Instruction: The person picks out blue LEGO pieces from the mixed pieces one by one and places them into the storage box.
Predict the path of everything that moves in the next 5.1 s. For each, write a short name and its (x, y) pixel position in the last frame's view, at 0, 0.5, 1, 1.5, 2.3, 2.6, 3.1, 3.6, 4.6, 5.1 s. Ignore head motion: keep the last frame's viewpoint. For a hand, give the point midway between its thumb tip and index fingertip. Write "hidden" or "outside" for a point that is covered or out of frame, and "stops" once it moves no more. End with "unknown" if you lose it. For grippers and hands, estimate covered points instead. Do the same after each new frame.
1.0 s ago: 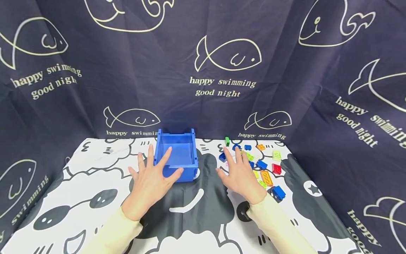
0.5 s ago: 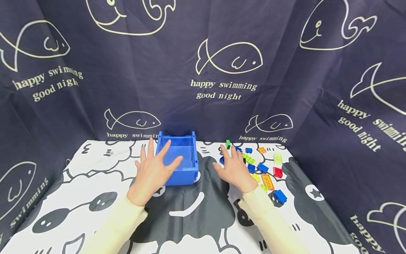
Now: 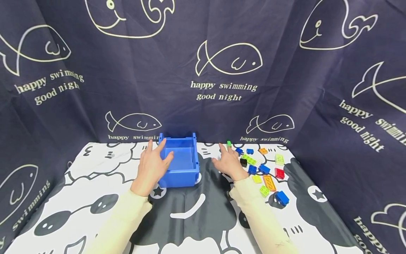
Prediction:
dark blue square LEGO brick: hidden hidden hidden hidden (217, 150) (213, 146) (198, 145) (189, 148) (183, 157) (183, 158)
left hand: (172, 146) (169, 147) (163, 150) stops
right hand: (221, 151) (221, 154) (222, 162) (224, 164) (219, 150) (215, 146) (201, 144) (192, 148) (186, 155) (187, 157)

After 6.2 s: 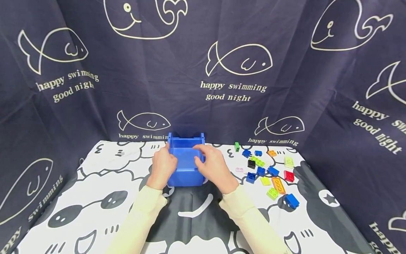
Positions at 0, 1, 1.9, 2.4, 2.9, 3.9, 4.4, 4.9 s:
dark blue square LEGO brick: (251, 178) (251, 178) (251, 178) hidden hidden (246, 174) (242, 160) (229, 147)
right hand: (198, 153) (231, 147) (252, 168) (253, 176) (253, 179) (251, 178) (244, 161) (230, 148)

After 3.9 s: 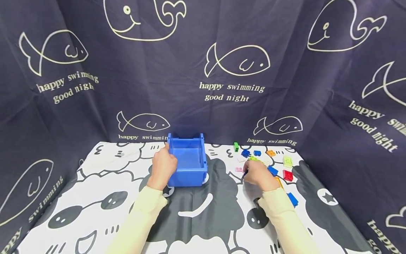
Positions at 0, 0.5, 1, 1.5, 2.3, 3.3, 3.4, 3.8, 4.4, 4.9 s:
dark blue square LEGO brick: (246, 174) (241, 160) (228, 147) (212, 142) (196, 146) (186, 159) (186, 159) (186, 159) (192, 159) (192, 159)
right hand: (250, 177) (243, 161) (229, 147) (212, 142) (197, 147) (187, 158) (186, 159) (187, 160) (189, 158) (191, 154)

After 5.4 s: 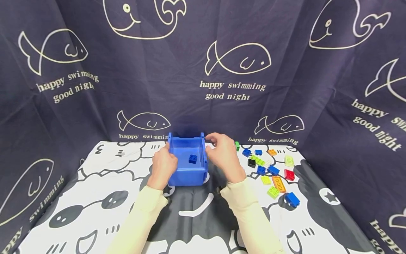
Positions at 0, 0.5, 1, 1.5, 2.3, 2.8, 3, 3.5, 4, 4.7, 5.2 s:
blue square LEGO brick: (261, 171) (261, 171) (261, 171) (261, 171) hidden hidden hidden hidden hidden (257, 163) (255, 158)
right hand: (211, 143) (230, 139) (250, 142) (262, 150) (263, 166) (262, 170) (262, 172) (262, 172) (261, 173) (261, 166) (258, 159)

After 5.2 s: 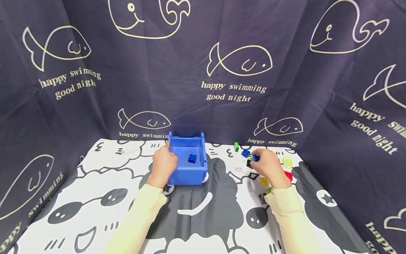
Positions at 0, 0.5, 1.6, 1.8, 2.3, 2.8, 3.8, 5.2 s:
blue square LEGO brick: (255, 159) (248, 152) (222, 136) (215, 134) (200, 131) (187, 137) (184, 162) (184, 162)
right hand: (257, 159) (249, 152) (221, 136) (215, 134) (200, 132) (189, 138) (186, 151) (212, 128)

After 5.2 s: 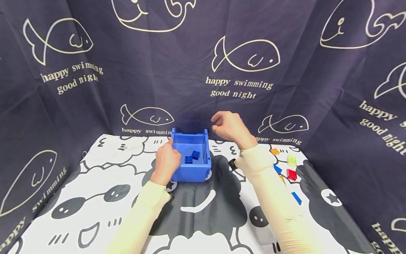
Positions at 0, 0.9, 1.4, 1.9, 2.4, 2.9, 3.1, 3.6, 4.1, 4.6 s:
blue square LEGO brick: (249, 152) (249, 152) (249, 152) (247, 153) hidden hidden hidden hidden (225, 120) (209, 119)
right hand: (217, 125) (246, 139) (251, 148) (251, 149) (251, 149) (251, 144) (248, 137) (240, 127) (230, 121) (211, 119)

